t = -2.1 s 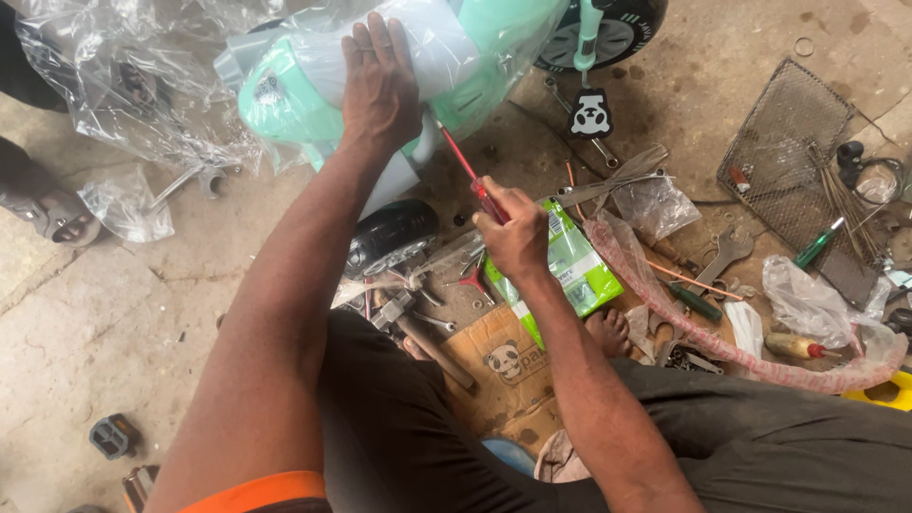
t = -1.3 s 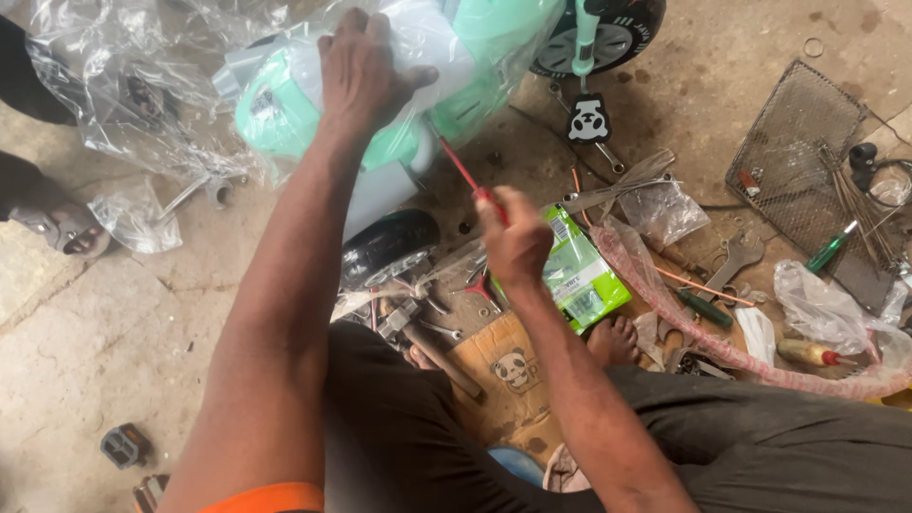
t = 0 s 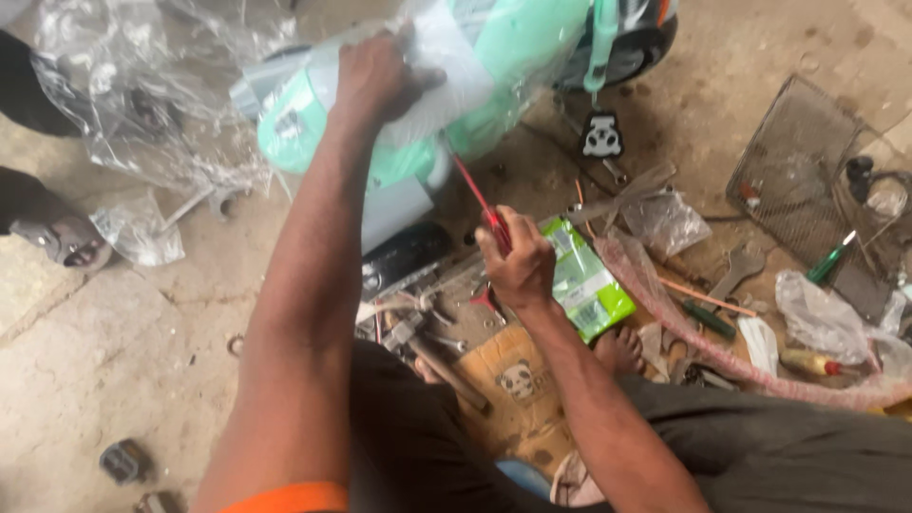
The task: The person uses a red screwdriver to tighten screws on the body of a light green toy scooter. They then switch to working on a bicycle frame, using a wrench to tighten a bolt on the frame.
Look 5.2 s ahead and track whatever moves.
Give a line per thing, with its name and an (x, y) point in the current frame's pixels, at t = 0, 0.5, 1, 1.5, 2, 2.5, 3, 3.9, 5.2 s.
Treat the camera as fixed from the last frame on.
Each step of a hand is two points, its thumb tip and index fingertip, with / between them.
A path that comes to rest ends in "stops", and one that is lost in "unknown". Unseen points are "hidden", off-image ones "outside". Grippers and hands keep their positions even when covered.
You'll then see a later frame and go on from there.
red screwdriver: (484, 207) (487, 207) (480, 207) (484, 210) (491, 212) (489, 206) (475, 206) (473, 216) (622, 279)
light green toy scooter: (442, 83) (445, 79) (443, 80) (442, 83) (450, 68) (463, 56) (449, 72) (451, 75) (433, 104)
green plastic packet: (579, 282) (579, 282) (579, 282) (579, 282) (579, 282) (579, 282) (579, 282) (579, 282) (561, 292)
left hand: (438, 80)/(407, 28) (442, 77)/(404, 21) (441, 79)/(403, 28) (448, 64)/(403, 18) (496, 58)/(415, 14) (490, 60)/(411, 12) (487, 82)/(406, 24) (460, 59)/(404, 19) (527, 268)/(520, 257)
right hand: (497, 226)/(504, 212) (498, 227)/(499, 219) (484, 234)/(493, 216) (506, 224)/(506, 220) (511, 227)/(510, 222) (504, 219)/(511, 212) (489, 233)/(496, 215) (501, 223)/(477, 224) (613, 272)/(613, 268)

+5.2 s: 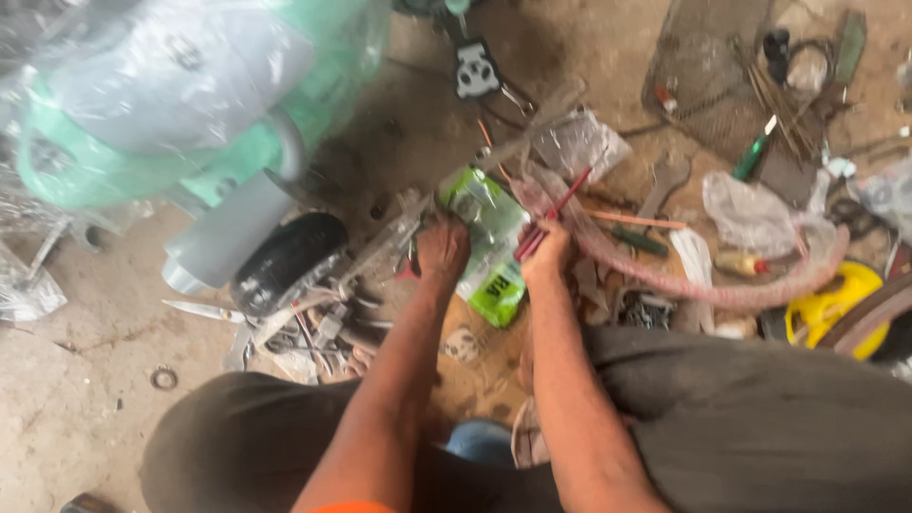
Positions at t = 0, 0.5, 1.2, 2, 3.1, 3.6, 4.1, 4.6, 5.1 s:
red screwdriver: (553, 215) (537, 213) (468, 174) (440, 203) (415, 222) (376, 197) (377, 193) (374, 189) (312, 161)
light green toy scooter: (242, 78) (242, 78) (242, 78) (242, 78) (242, 78) (242, 78) (242, 78) (234, 93) (197, 54)
small metal screw: hidden hidden hidden (371, 136) (360, 143) (341, 139) (318, 134) (308, 124) (232, 73)
left hand: (456, 223)/(447, 212) (451, 225)/(447, 220) (407, 143)/(394, 135) (346, 116)/(341, 91) (348, 119)/(354, 111) (295, 109)/(303, 115) (291, 184)/(275, 182) (255, 163)/(239, 134) (166, 88)/(165, 61)
right hand: (542, 210)/(543, 204) (526, 209)/(529, 202) (468, 214)/(473, 181) (464, 245)/(467, 216) (413, 252)/(414, 219) (375, 222)/(376, 180) (384, 217)/(382, 183) (385, 213)/(385, 177) (333, 187)/(329, 149)

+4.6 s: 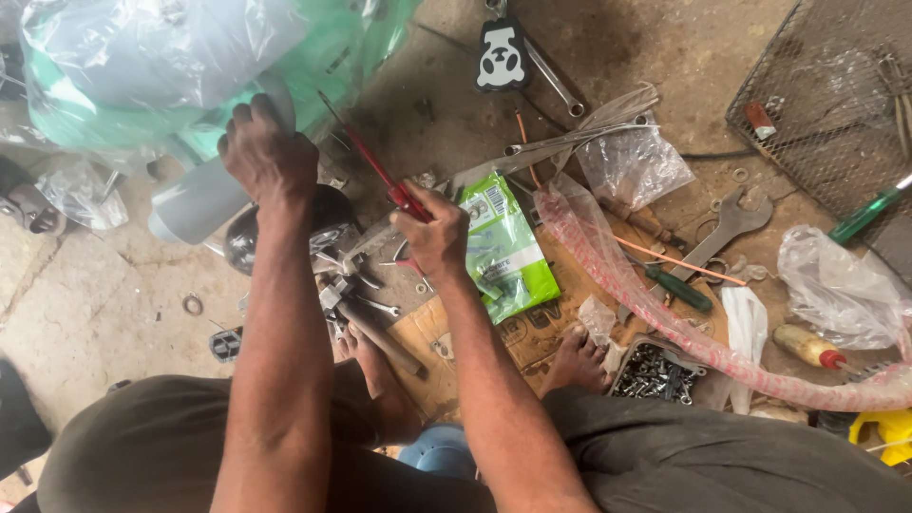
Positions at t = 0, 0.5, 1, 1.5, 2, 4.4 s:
red screwdriver: (382, 172) (319, 135) (285, 98) (267, 83) (267, 84) (403, 167)
light green toy scooter: (235, 57) (207, 12) (176, 15) (175, 14) (174, 11) (266, 18)
small metal screw: (321, 95) (244, 34) outside outside outside hidden
left hand: (280, 125)/(265, 95) (200, 41)/(202, 13) (195, 35)/outside (193, 41)/outside (193, 39)/outside outside
right hand: (387, 200)/(399, 162) (336, 165)/(341, 125) (301, 133)/(308, 93) (282, 130)/(291, 87) (283, 132)/(295, 90) (421, 183)/(410, 178)

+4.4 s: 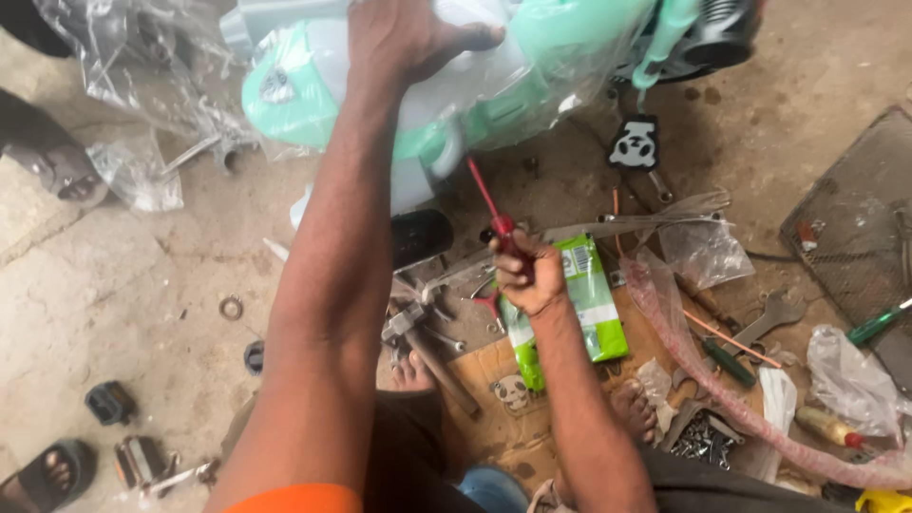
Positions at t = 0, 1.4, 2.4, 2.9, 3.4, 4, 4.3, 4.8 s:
light green toy scooter: (470, 68) (475, 60) (480, 58) (480, 58) (482, 53) stops
left hand: (489, 42)/outside (491, 32)/outside (488, 34)/outside (496, 34)/outside (497, 29)/outside (503, 36)/outside (504, 33)/outside (508, 29)/outside
right hand: (511, 230)/(497, 223) (505, 234)/(490, 235) (497, 234)/(493, 230) (502, 229)/(500, 226) (485, 240)/(488, 232) (488, 236)/(493, 224) stops

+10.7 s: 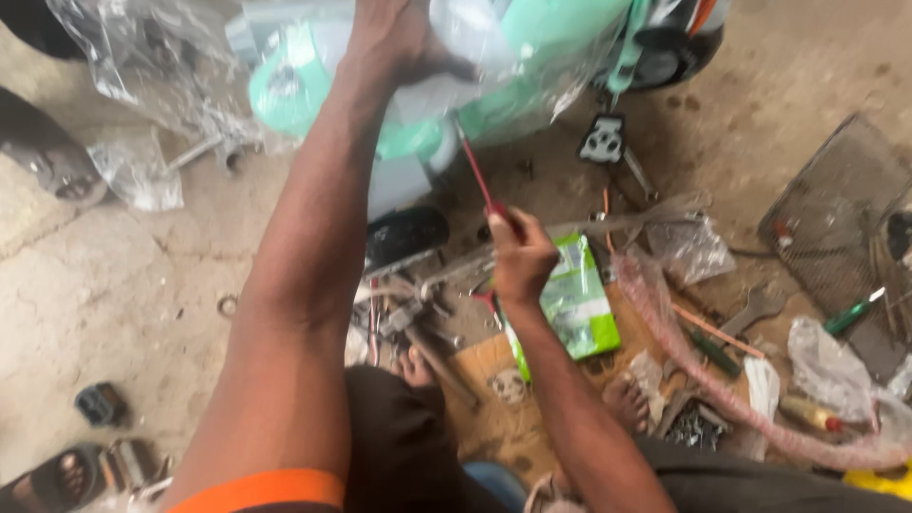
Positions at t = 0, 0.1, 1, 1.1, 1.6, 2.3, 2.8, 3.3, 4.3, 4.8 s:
red screwdriver: (486, 195) (481, 196) (488, 199) (488, 198) (502, 192) (477, 214) (472, 194) (467, 196) (473, 190) (482, 200)
light green toy scooter: hidden hidden (480, 64) (480, 57) (479, 61) (455, 71) (455, 71) (454, 70) (454, 62) (473, 47)
right hand: (492, 221)/(499, 209) (490, 224)/(500, 208) (497, 225)/(514, 214) (493, 228)/(510, 214) (497, 223)/(516, 206) (479, 241)/(494, 230) (470, 228)/(487, 212) (464, 228)/(479, 214) (484, 218)/(490, 208) (488, 215)/(484, 207)

